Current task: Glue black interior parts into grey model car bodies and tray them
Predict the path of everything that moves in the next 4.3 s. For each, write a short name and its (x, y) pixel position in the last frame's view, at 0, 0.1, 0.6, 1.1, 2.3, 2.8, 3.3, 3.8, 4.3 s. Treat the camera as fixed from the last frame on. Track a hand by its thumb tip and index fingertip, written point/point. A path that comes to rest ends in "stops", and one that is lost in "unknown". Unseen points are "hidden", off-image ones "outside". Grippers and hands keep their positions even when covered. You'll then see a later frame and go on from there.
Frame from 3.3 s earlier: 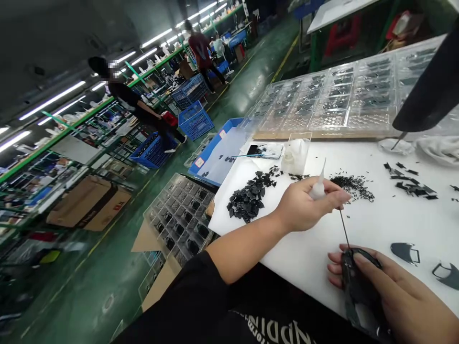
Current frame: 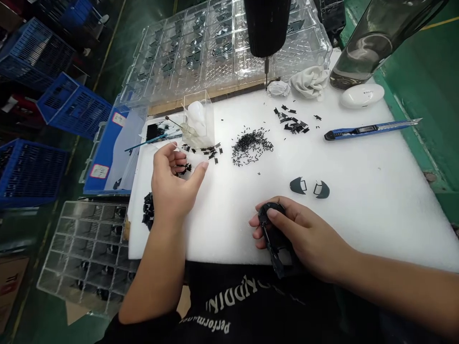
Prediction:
grey model car body: (279, 240) (279, 240) (280, 239) (281, 235) (300, 223) (297, 226) (293, 226) (288, 229) (284, 233)
thin blue paintbrush: (151, 141) (151, 141) (151, 141) (151, 141) (151, 141) (155, 140) (134, 128) (128, 132) (68, 203)
left hand: (205, 165)/(176, 144) (205, 166)/(173, 143) (146, 166)/(144, 141) (214, 220)/(218, 221) (158, 230)/(170, 216) (124, 140)/(132, 143) (105, 125)/(116, 133) (96, 129)/(109, 138) outside/(20, 209)
right hand: (265, 205)/(260, 217) (265, 206)/(260, 217) (267, 203)/(261, 210) (273, 200)/(266, 199) (302, 187)/(270, 189) (294, 183)/(261, 194) (296, 180)/(255, 196) (289, 186)/(253, 201) (287, 187)/(250, 207)

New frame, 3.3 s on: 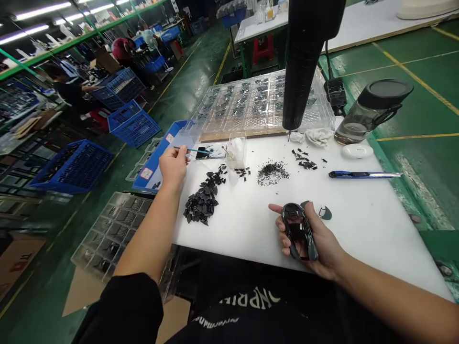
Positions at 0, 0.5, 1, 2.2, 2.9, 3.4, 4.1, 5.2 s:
grey model car body: (299, 231) (295, 233) (292, 236) (291, 239) stops
thin blue paintbrush: (195, 150) (192, 152) (181, 187) (253, 230) (218, 229) (198, 153) (165, 174) (252, 231)
left hand: (182, 146)/(184, 151) (178, 148)/(180, 154) (149, 183)/(157, 184) (233, 232)/(234, 226) (178, 231)/(181, 224) (189, 150)/(191, 150) (142, 176)/(146, 176) (229, 230)/(228, 225)
right hand: (303, 199)/(272, 207) (298, 203)/(271, 210) (296, 203)/(269, 214) (294, 205)/(271, 216) (294, 205)/(271, 217) (292, 207)/(271, 215) (291, 207)/(270, 216) (294, 206)/(272, 219)

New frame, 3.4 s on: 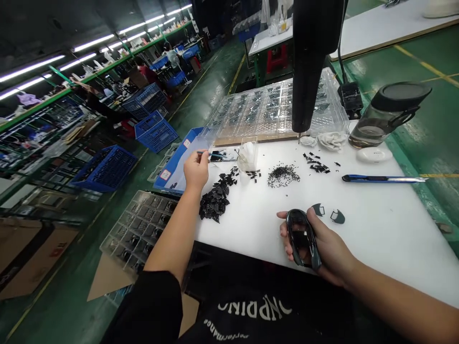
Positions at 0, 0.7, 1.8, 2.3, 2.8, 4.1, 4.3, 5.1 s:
thin blue paintbrush: (213, 155) (186, 170) (271, 225) (270, 225) (257, 220) (272, 223) (276, 224) (279, 229)
left hand: (206, 152)/(207, 152) (168, 172)/(170, 172) (240, 222)/(239, 217) (237, 225)/(236, 220) (222, 216)/(221, 213) (243, 220)/(239, 216) (247, 222)/(245, 216) (243, 231)/(243, 226)

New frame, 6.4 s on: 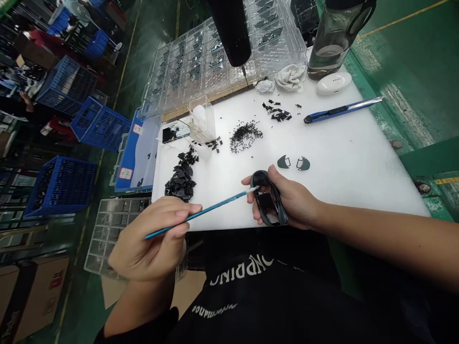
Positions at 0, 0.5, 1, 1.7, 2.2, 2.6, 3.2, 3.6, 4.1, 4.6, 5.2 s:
grey model car body: (268, 198) (271, 199) (269, 197) (276, 206) (279, 204) (269, 199) (269, 200) (269, 201) (272, 202) (269, 196) (271, 197)
thin blue paintbrush: (204, 211) (46, 176) (169, 140) stops
small grey car cover panel: (284, 161) (284, 161) (284, 161) (284, 161) (281, 159) (243, 173) (261, 177) (262, 177) (263, 180) (257, 176) (260, 177)
left hand: (185, 223)/(184, 216) (4, 184)/(6, 195) (148, 143)/(153, 147) (245, 172)/(244, 169) (279, 162)/(277, 163) (244, 168)/(248, 163) (261, 176)/(263, 174) (265, 174)/(262, 177) (264, 174)/(262, 177) (221, 186)/(222, 182) (206, 147)/(202, 150)
right hand: (266, 163)/(244, 183) (266, 165)/(244, 180) (265, 164)/(243, 178) (275, 166)/(244, 189) (277, 165)/(244, 188) (266, 165)/(244, 186) (266, 164)/(247, 196) (267, 164)/(249, 197) (265, 165)/(252, 198) (264, 164)/(244, 180) (265, 165)/(244, 180)

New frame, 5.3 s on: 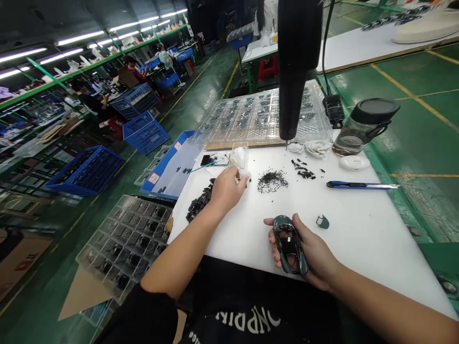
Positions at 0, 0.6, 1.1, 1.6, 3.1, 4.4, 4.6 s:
small white glue bottle: (243, 172) (263, 162) (262, 158) stops
left hand: (248, 175)/(243, 177) (262, 174)/(256, 171) (251, 191)/(228, 177) (251, 199)/(230, 182) (215, 182)/(218, 185) (210, 195)/(213, 195) (207, 195)/(214, 193)

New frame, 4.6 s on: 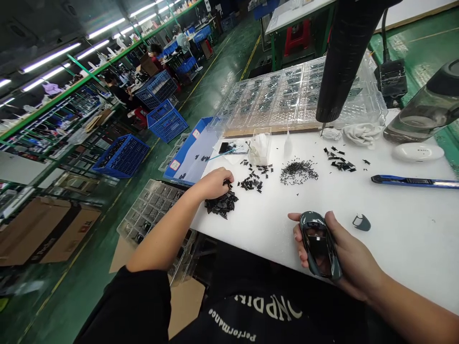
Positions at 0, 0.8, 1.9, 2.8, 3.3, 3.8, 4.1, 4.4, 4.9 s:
left hand: (225, 185)/(232, 183) (220, 183)/(224, 182) (229, 178)/(236, 175) (234, 179)/(234, 178) (233, 187)/(231, 181) (242, 172)/(244, 170) (241, 172)/(247, 162) (241, 169)/(248, 162) (246, 173)/(251, 165)

